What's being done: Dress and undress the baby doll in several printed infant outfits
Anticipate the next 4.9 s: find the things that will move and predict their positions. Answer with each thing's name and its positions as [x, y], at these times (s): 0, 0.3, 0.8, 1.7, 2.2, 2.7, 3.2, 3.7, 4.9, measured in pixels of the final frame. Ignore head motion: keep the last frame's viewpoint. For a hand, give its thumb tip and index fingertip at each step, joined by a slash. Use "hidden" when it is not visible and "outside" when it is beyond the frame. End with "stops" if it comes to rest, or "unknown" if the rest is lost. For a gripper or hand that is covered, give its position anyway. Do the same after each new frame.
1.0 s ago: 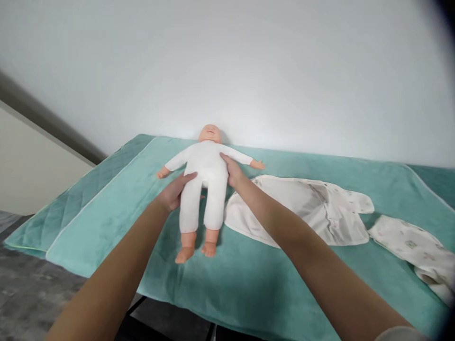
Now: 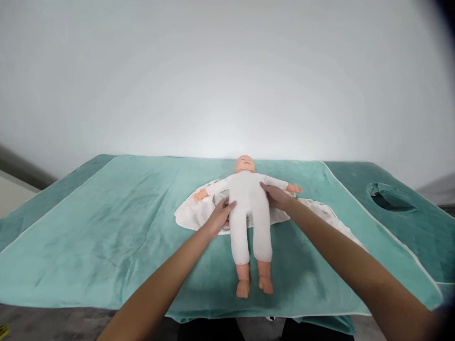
baby doll: [249, 203] [247, 203] [248, 199] [249, 205] [247, 199] [244, 204] [243, 202] [241, 199] [230, 196]
printed baby shirt: [224, 207] [224, 207] [217, 209] [219, 204] [225, 200] [234, 187] [239, 188] [232, 193] [257, 199]
left hand: [234, 200]/[231, 195] [207, 186]/[206, 183] [203, 196]/[205, 192] [228, 192]/[226, 184] [228, 186]/[229, 190] [243, 162]/[241, 167] [237, 202]/[231, 189] [226, 221]/[225, 227] [258, 177]/[261, 175]
right hand: [261, 184]/[260, 188] [250, 181]/[253, 185] [211, 197]/[214, 191] [234, 185]/[232, 181] unknown

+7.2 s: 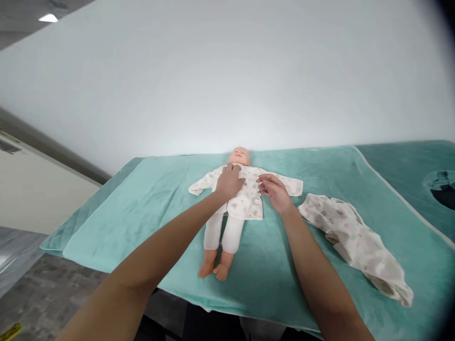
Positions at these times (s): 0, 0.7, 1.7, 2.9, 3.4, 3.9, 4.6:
printed baby shirt: [242, 191] [227, 192] [210, 198] [220, 195] [223, 194] [205, 208] [205, 208]
left hand: [241, 178]/[241, 172] [215, 188]/[217, 189] [196, 197]/[189, 191] [189, 189]/[186, 187] [184, 188]/[184, 188] [200, 200]/[198, 196] [217, 219]/[222, 214]
right hand: [265, 182]/[262, 178] [262, 181]/[260, 188] [281, 192]/[287, 191] [296, 183]/[302, 180] [304, 180]/[307, 179] [262, 218]/[263, 207] [261, 224]/[259, 216]

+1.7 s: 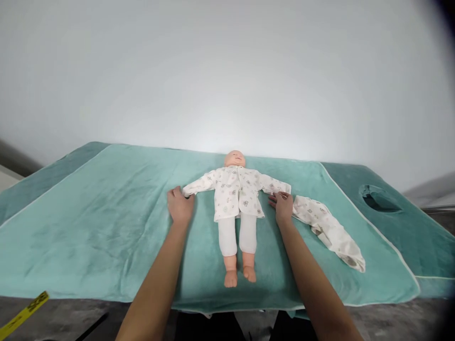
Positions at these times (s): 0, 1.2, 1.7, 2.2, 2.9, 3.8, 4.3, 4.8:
printed baby shirt: [237, 191] [239, 190] [242, 190] [248, 198] stops
printed baby pants: [329, 228] [329, 228] [329, 228] [329, 228] [329, 228] [329, 228] [335, 217] [238, 214]
left hand: [194, 194]/[187, 187] [184, 185]/[179, 183] [178, 184]/[177, 184] [203, 196]/[200, 192] [228, 215]/[232, 210] [219, 208]/[219, 204] [218, 208]/[218, 204] unknown
right hand: [278, 193]/[281, 193] [287, 186]/[290, 185] [293, 184]/[294, 184] [265, 215]/[265, 206] [265, 221]/[263, 213] [273, 222]/[270, 210] [333, 228]/[329, 228] [234, 203]/[253, 206]

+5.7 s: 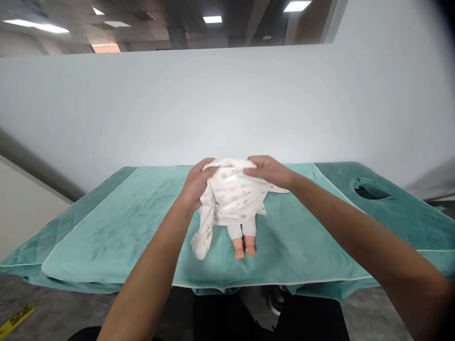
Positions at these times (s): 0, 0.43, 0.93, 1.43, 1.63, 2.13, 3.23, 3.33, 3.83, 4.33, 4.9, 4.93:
printed baby pants: [227, 196] [239, 214] [239, 217] [244, 257] [237, 239] [250, 277] [251, 253] [255, 250] [251, 228] [250, 216] [245, 216] [243, 216]
left hand: [225, 174]/[222, 169] [236, 168]/[238, 172] [231, 183]/[234, 184] [233, 226]/[234, 220] [236, 209]/[235, 207] [240, 239]/[232, 234] [247, 241]/[246, 239] [248, 238]/[248, 237] [248, 211]/[247, 210] [248, 197]/[249, 194] [235, 194]/[234, 195] [232, 193]/[232, 193]
right hand: [246, 169]/[248, 173] [246, 198]/[245, 199] [244, 228]/[240, 226] [251, 222]/[241, 226] [244, 250]/[234, 243] [257, 304]/[246, 298] [255, 236]/[249, 236] [256, 234]/[250, 233] [258, 212]/[259, 208] [265, 204]/[264, 203] stops

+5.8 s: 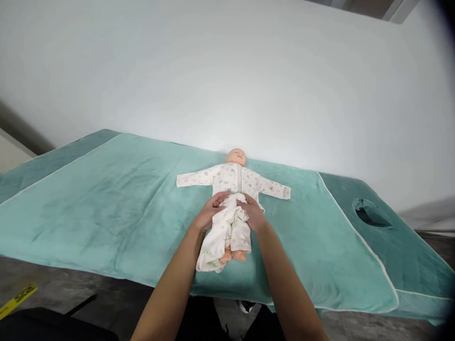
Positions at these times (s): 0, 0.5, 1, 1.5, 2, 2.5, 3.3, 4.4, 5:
printed baby pants: [227, 229] [225, 232] [228, 230] [235, 232] [237, 229] [232, 229] [236, 225] [224, 249] [226, 253]
left hand: [229, 211]/[230, 195] [221, 202]/[224, 200] [220, 200]/[227, 200] [228, 210]/[234, 202] [231, 217]/[236, 211] [225, 205]/[229, 203] [236, 228]/[237, 214] [222, 259]/[219, 247] [226, 268]/[224, 252]
right hand: [238, 201]/[236, 196] [227, 219]/[225, 208] [225, 219]/[224, 211] [231, 210]/[228, 207] [233, 201]/[230, 202] [234, 225]/[229, 215] [238, 212]/[232, 205] [224, 235]/[227, 231] [226, 238]/[228, 235]

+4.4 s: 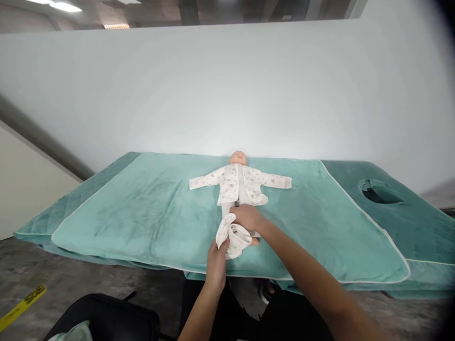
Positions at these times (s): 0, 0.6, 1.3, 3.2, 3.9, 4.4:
printed baby pants: [235, 236] [237, 238] [235, 235] [234, 220] stops
left hand: [231, 237]/[229, 231] [233, 241]/[232, 232] [226, 231]/[227, 226] [205, 191]/[205, 196] [223, 205]/[222, 204] [236, 195]/[233, 193]
right hand: [231, 221]/[234, 218] [234, 222]/[235, 220] [230, 222]/[232, 220] [283, 183]/[282, 185] [247, 204]/[248, 207] [244, 184]/[243, 182]

